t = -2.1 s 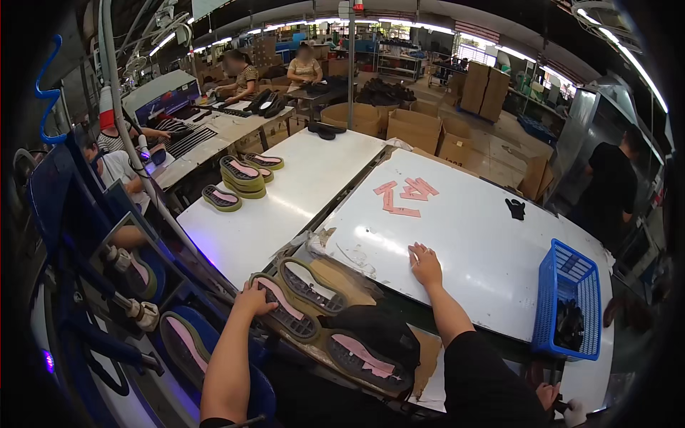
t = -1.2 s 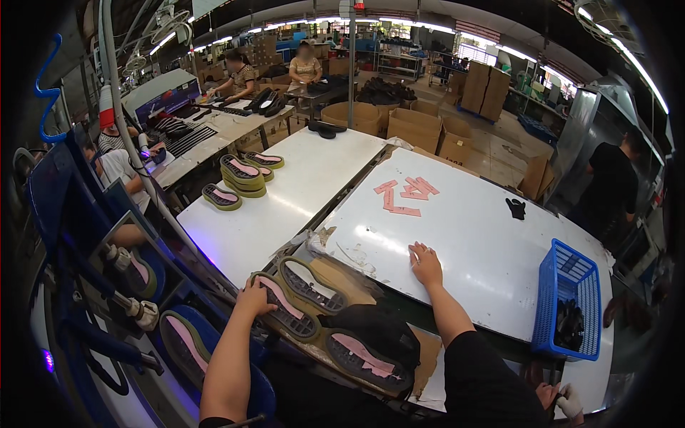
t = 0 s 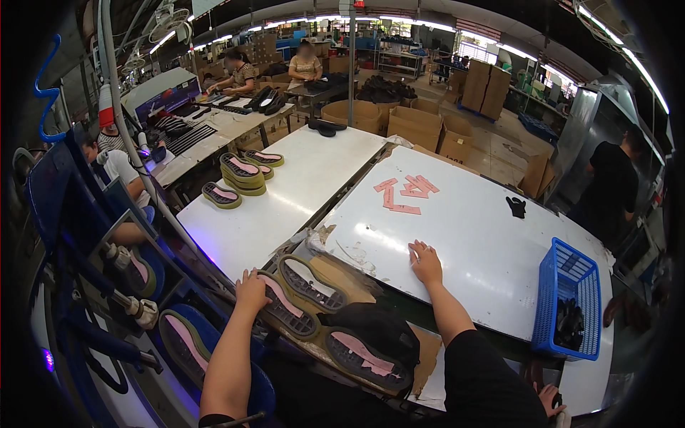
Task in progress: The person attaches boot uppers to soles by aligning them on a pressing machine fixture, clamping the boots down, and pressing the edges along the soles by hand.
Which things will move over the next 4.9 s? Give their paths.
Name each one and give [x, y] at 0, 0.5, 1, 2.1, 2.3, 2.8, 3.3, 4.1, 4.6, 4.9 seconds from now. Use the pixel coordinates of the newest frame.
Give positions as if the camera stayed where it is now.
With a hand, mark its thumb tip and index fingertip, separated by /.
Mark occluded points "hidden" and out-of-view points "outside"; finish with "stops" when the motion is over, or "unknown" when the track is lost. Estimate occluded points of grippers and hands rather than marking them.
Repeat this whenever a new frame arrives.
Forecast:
brown leather boot: hidden hidden hidden [546, 360] [546, 360] [546, 360] [546, 360] [546, 360] [546, 360] [471, 274]
right hand: [413, 253]/[411, 245] [416, 251]/[414, 243] [415, 251]/[413, 243] [411, 252]/[409, 244] [410, 253]/[409, 244] [408, 253]/[407, 244] [409, 252]/[408, 244] [410, 253]/[409, 244] [465, 311]/[471, 310] [478, 284]/[489, 277]

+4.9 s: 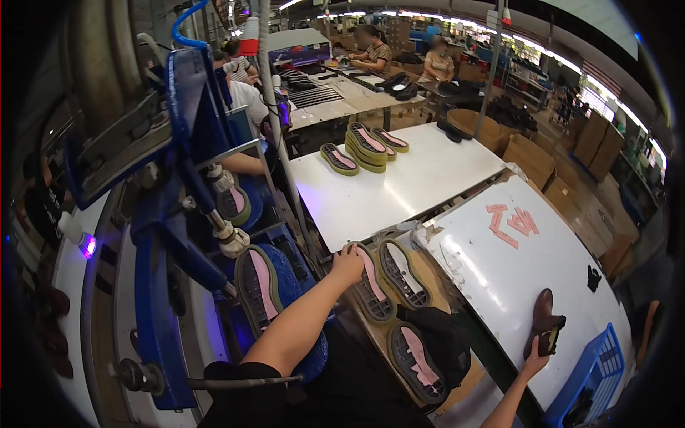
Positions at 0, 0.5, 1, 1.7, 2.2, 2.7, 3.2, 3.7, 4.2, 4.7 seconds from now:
brown leather boot: [544, 324] [409, 220] [329, 202] stops
right hand: [534, 339]/[544, 337] [420, 231]/[428, 221] [349, 221]/[354, 214] [474, 295]/[477, 284] stops

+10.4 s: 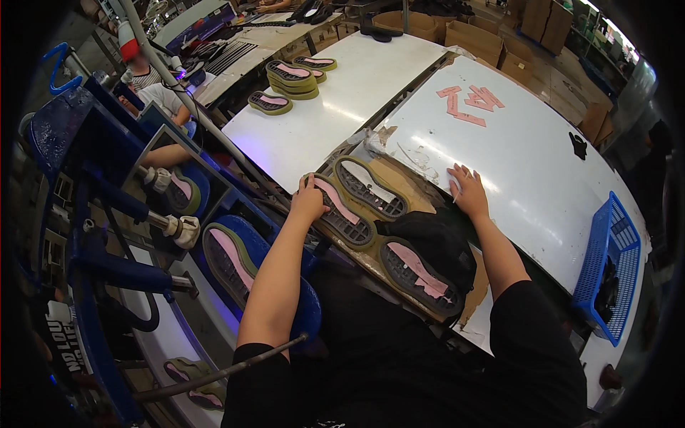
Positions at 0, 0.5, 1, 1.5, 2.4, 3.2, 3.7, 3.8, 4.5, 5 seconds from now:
brown leather boot: hidden hidden hidden [541, 196] [541, 196] [541, 196] [492, 185] [459, 185] [337, 280] [331, 273]
left hand: [326, 212]/[316, 201] [326, 212]/[314, 199] [326, 211]/[315, 197] [329, 211]/[316, 197] [324, 211]/[311, 198] [322, 206]/[311, 193] [240, 284]/[254, 280] [215, 328]/[231, 324] [327, 324]/[314, 334] [335, 346]/[333, 356]

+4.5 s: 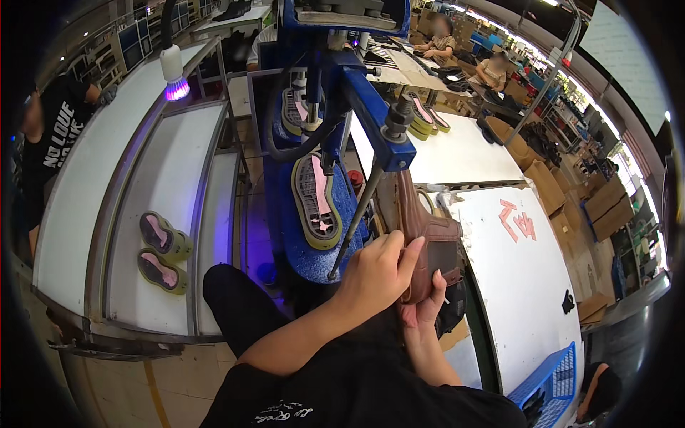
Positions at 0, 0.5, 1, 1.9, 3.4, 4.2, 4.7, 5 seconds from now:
brown leather boot: [426, 238] [420, 234] [409, 231] [419, 235] [320, 196] [318, 206] [310, 210] [312, 214]
thin white stick: hidden hidden hidden hidden [345, 233] [336, 231] [354, 211] [349, 207]
left hand: [422, 249]/[399, 256] [396, 278]/[380, 289] [408, 289]/[392, 291] [269, 260]/[266, 261] [346, 248]/[306, 216] [303, 171]/[300, 162] [296, 156]/[301, 151] [307, 152]/[305, 147]
right hand: [438, 272]/[420, 250] [447, 268]/[422, 249] [440, 269]/[409, 252] [448, 273]/[424, 252] [325, 210]/[338, 214] [321, 221]/[337, 218] [343, 219]/[341, 202] [317, 231]/[330, 214]

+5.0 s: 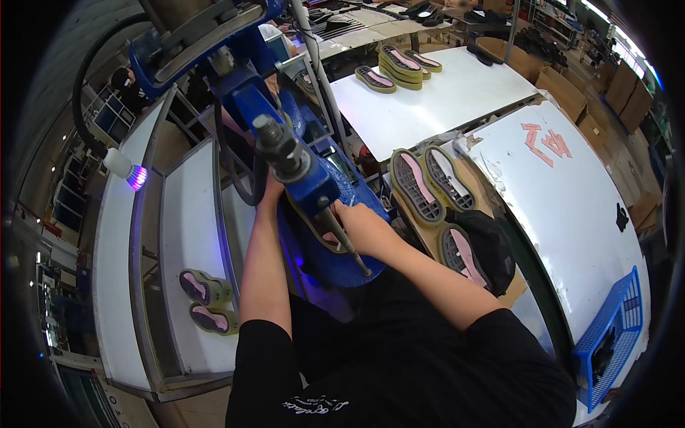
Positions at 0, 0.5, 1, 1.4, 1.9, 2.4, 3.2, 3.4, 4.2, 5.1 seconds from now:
brown leather boot: [321, 219] [325, 210] [317, 207] [310, 200] [311, 207] [313, 203] [302, 203] [304, 203] [316, 204] [341, 219]
green sole mold with pink insert: [327, 238] [327, 238] [327, 238] [336, 232] [344, 226] [339, 219] [323, 221] [322, 220] [336, 222] [364, 244]
blue swiveling press fixture: [338, 244] [338, 244] [338, 244] [338, 244] [342, 229] [335, 224] [319, 228] [320, 226] [331, 227] [335, 236]
thin white stick: [351, 201] [357, 205] [350, 203] [349, 206] [432, 241] [403, 261] hidden hidden hidden hidden
left hand: [295, 158]/[292, 153] [301, 158]/[301, 154] [285, 167]/[288, 161] [284, 172]/[279, 163] [274, 174]/[278, 166] [257, 203]/[264, 203] [250, 215]/[256, 218] [249, 215]/[257, 217] [285, 273]/[293, 281] [384, 262]/[408, 268]
right hand: [326, 238]/[335, 215] [335, 230]/[347, 202] [330, 234]/[343, 209] [330, 236]/[343, 204] [448, 237]/[427, 231] [401, 244]/[393, 233] [375, 209]/[369, 205] [374, 206]/[367, 200] [363, 187]/[353, 182] [396, 231]/[378, 225]

